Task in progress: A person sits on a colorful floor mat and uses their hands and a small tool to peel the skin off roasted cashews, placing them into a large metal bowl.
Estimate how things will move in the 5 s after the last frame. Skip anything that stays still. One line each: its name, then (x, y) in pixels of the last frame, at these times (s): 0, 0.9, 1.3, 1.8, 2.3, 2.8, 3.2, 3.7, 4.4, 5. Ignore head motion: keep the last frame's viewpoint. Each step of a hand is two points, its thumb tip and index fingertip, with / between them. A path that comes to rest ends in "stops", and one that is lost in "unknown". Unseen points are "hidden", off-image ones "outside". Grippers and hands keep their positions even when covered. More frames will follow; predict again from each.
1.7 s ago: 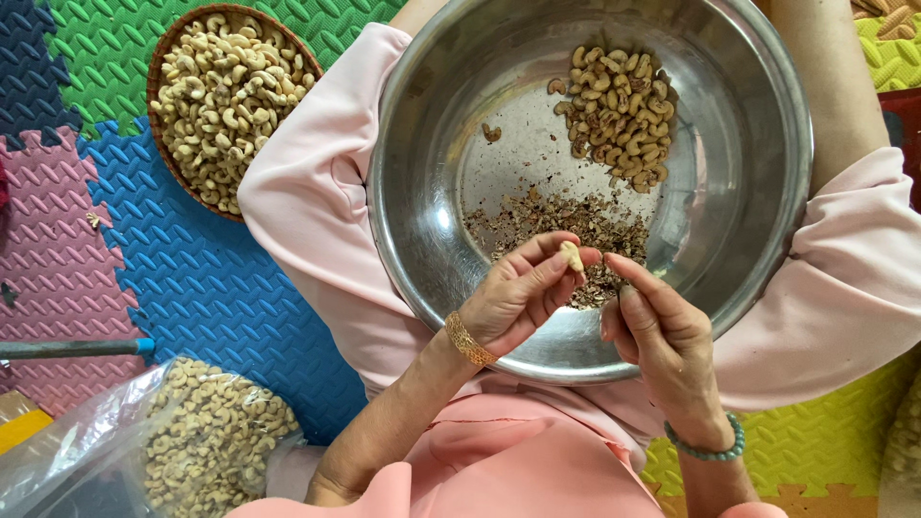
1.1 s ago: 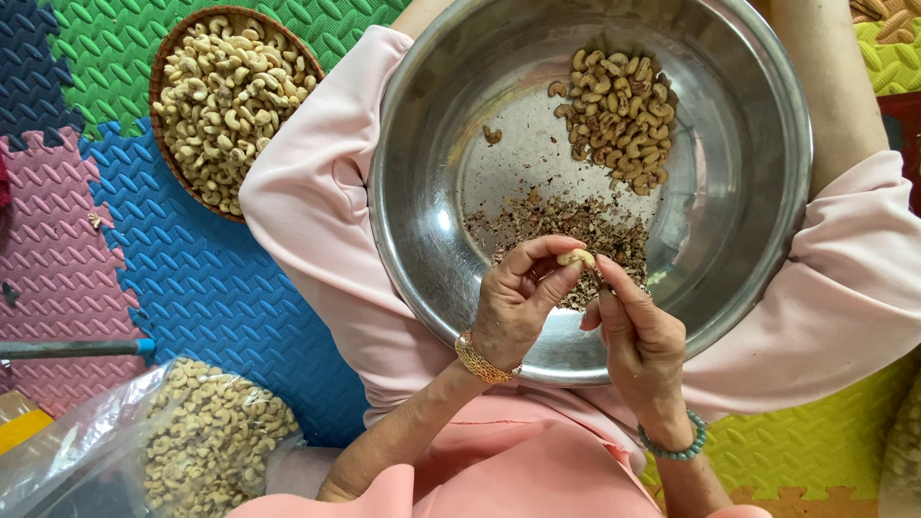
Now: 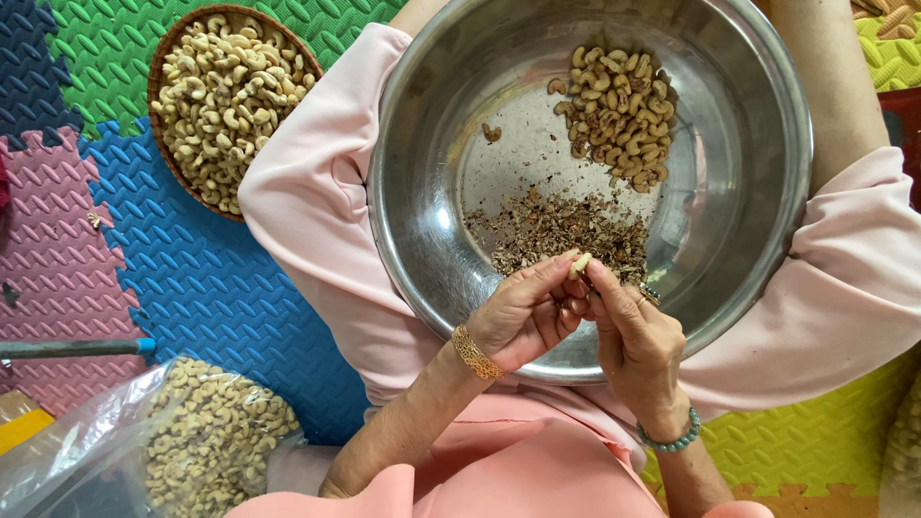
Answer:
pale cashew nut: (580, 265) (581, 262) (588, 263) (588, 267) (586, 266) (590, 274) (573, 275) (581, 285) (582, 302) (587, 303)
small black-handled peeling knife: hidden (597, 286) hidden hidden hidden (610, 292) (608, 294) (636, 294) (634, 297) (639, 290)
left hand: (567, 265)/(590, 262) (566, 260)/(593, 251) (577, 263)/(599, 248) (576, 267)/(596, 250) (576, 268)/(597, 251) (582, 279)/(596, 261) (578, 303)/(579, 269) (580, 311)/(578, 282) (569, 296)/(583, 280) (574, 298)/(591, 280)
right hand: (601, 305)/(590, 272) (605, 303)/(593, 266) (608, 303)/(596, 268) (606, 298)/(595, 265) (606, 299)/(592, 265) (613, 301)/(594, 268) (622, 315)/(603, 282) (608, 299)/(607, 288) (599, 299)/(598, 291) (607, 302)/(609, 292)

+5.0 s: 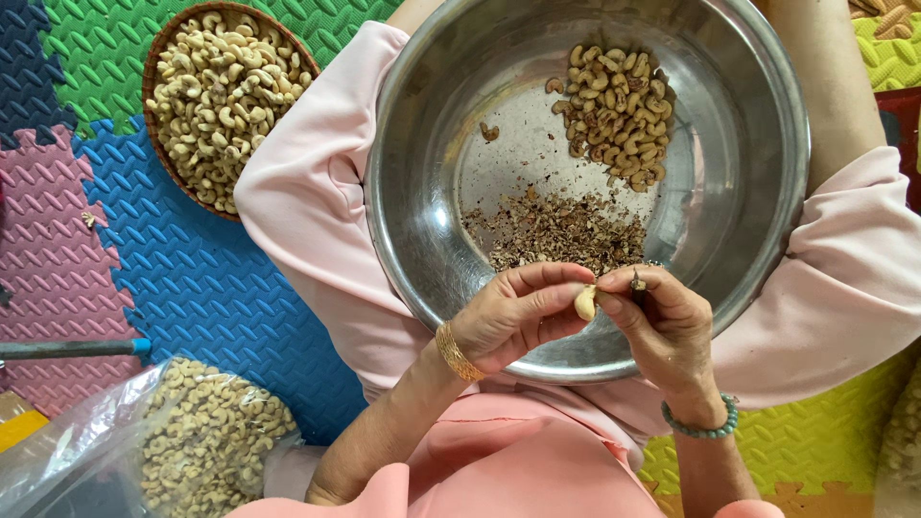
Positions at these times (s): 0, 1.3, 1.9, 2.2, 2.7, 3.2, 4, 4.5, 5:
pale cashew nut: (586, 302) (561, 272) (562, 280) (551, 268) (568, 278) (592, 279) (577, 297) (557, 270) (557, 272)
small black-handled peeling knife: (638, 289) (588, 290) (589, 297) (594, 297) (615, 304) (617, 315) (625, 310) (577, 294) (574, 294)
left hand: (573, 297)/(589, 279) (553, 277)/(567, 258) (554, 284)/(573, 261) (538, 269)/(569, 253) (564, 280)/(569, 253) (587, 299)/(593, 273) (572, 304)/(587, 269) (544, 270)/(550, 259) (545, 272)/(551, 262)
right hand: (605, 302)/(608, 292) (605, 313)/(585, 271) (601, 320)/(580, 276) (603, 317)/(582, 274) (581, 306)/(583, 278) (593, 300)/(584, 291) (592, 313)/(593, 299) (588, 317)/(581, 278) (583, 318)/(574, 283)

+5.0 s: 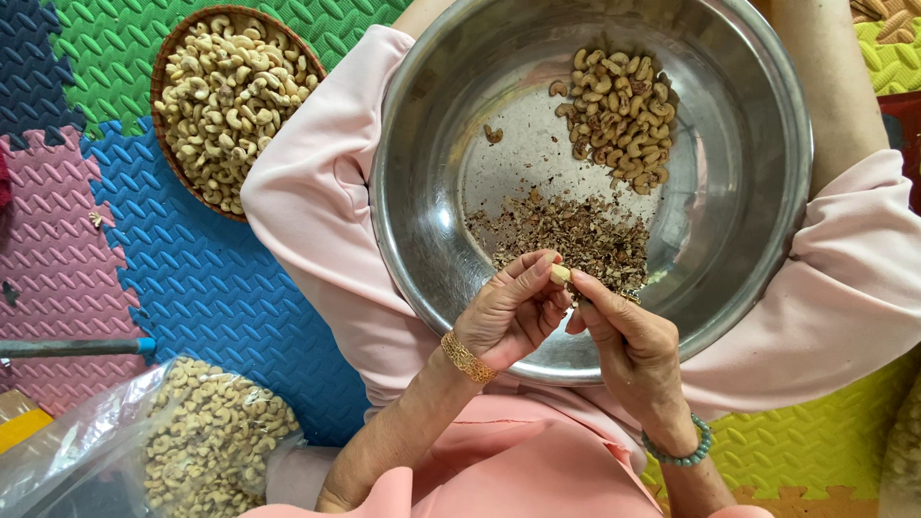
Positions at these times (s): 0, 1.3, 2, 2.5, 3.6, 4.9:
pale cashew nut: (560, 273) (568, 275) (561, 263) (560, 269) (562, 281) (597, 291)
small black-handled peeling knife: (577, 295) (581, 300) (591, 295) (582, 293) (580, 299) (641, 317)
left hand: (548, 273)/(554, 263) (558, 276)/(571, 250) (550, 275)/(560, 243) (547, 270)/(552, 256) (552, 271)/(560, 267) (580, 294)/(601, 274)
right hand: (586, 318)/(578, 283) (595, 319)/(578, 287) (601, 315)/(586, 278) (590, 318)/(577, 278) (585, 311)/(570, 283) (616, 306)/(611, 287)

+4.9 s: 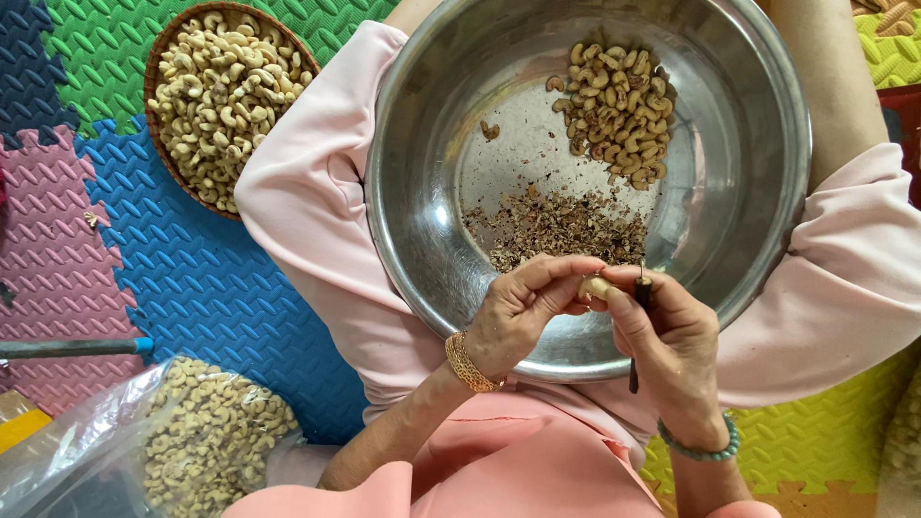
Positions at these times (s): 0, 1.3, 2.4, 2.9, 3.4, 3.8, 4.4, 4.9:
pale cashew nut: (594, 288) (572, 268) (574, 278) (576, 286) (577, 268) stops
small black-handled peeling knife: (639, 314) (595, 289) hidden (593, 306) (623, 307) (619, 292) (594, 298) (592, 299)
left hand: (577, 291)/(598, 271) (556, 279)/(570, 253) (565, 283)/(583, 268) (567, 287)/(584, 271) (556, 282)/(574, 254) (568, 292)/(581, 252) stops
right hand: (613, 303)/(608, 284) (602, 316)/(595, 278) (598, 319)/(586, 291) (603, 323)/(592, 298) (594, 324)/(601, 282) (630, 299)/(619, 255) (608, 322)/(590, 283) (607, 322)/(591, 287)

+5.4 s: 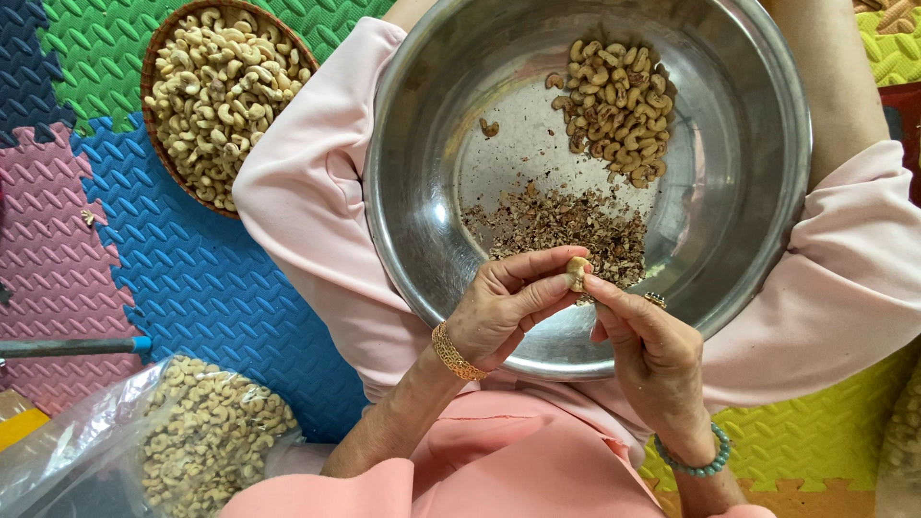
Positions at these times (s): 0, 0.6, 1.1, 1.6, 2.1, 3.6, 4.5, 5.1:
small black-handled peeling knife: (593, 299) (601, 299) (605, 298) (597, 297) (605, 295) (610, 288) (623, 282) (605, 290)
left hand: (566, 291)/(582, 258) (564, 298)/(583, 261) (563, 293)/(587, 260) (565, 288)/(587, 256) (566, 293)/(589, 259) (571, 272)/(576, 247) (576, 280)/(589, 269) (568, 276)/(577, 265)
right hand: (606, 319)/(594, 290) (610, 319)/(597, 289) (621, 317)/(600, 280) (610, 315)/(594, 277) (614, 311)/(601, 281) (612, 310)/(607, 268) (637, 307)/(628, 264) (605, 313)/(608, 277)

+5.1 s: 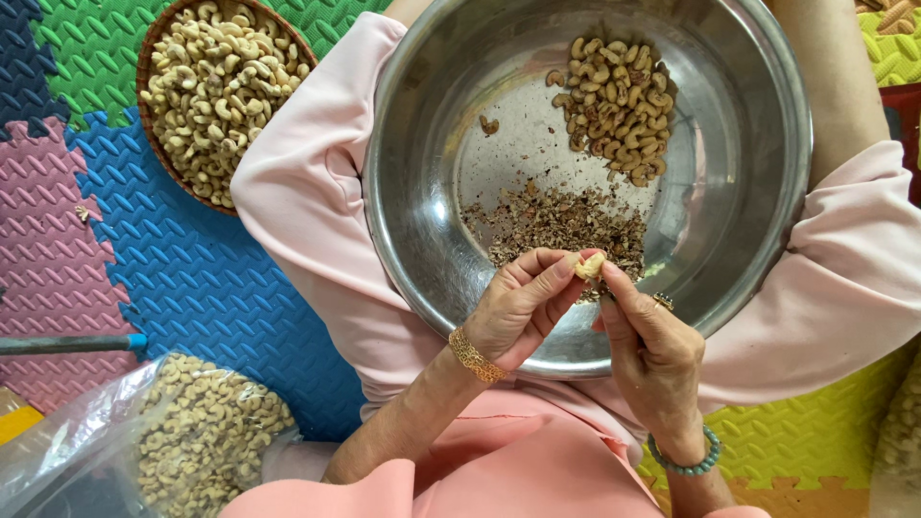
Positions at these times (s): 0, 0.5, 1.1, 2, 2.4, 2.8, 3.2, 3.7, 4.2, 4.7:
small black-handled peeling knife: (606, 289) (607, 292) (632, 313) (637, 288) (642, 296) (620, 281) (611, 292) (605, 297) (654, 322) (657, 322)
left hand: (569, 275)/(578, 264) (569, 276)/(576, 266) (571, 278)/(579, 267) (567, 267)/(583, 257) (583, 265)/(599, 260) (572, 260)/(586, 248) (581, 267)/(597, 253) stops
right hand: (606, 312)/(609, 276) (611, 310)/(612, 277) (613, 309)/(613, 278) (639, 310)/(635, 269) (608, 295)/(620, 272) (627, 307)/(619, 259) (619, 309)/(606, 274) (610, 312)/(597, 279) (617, 311)/(601, 281) (618, 307)/(603, 279)

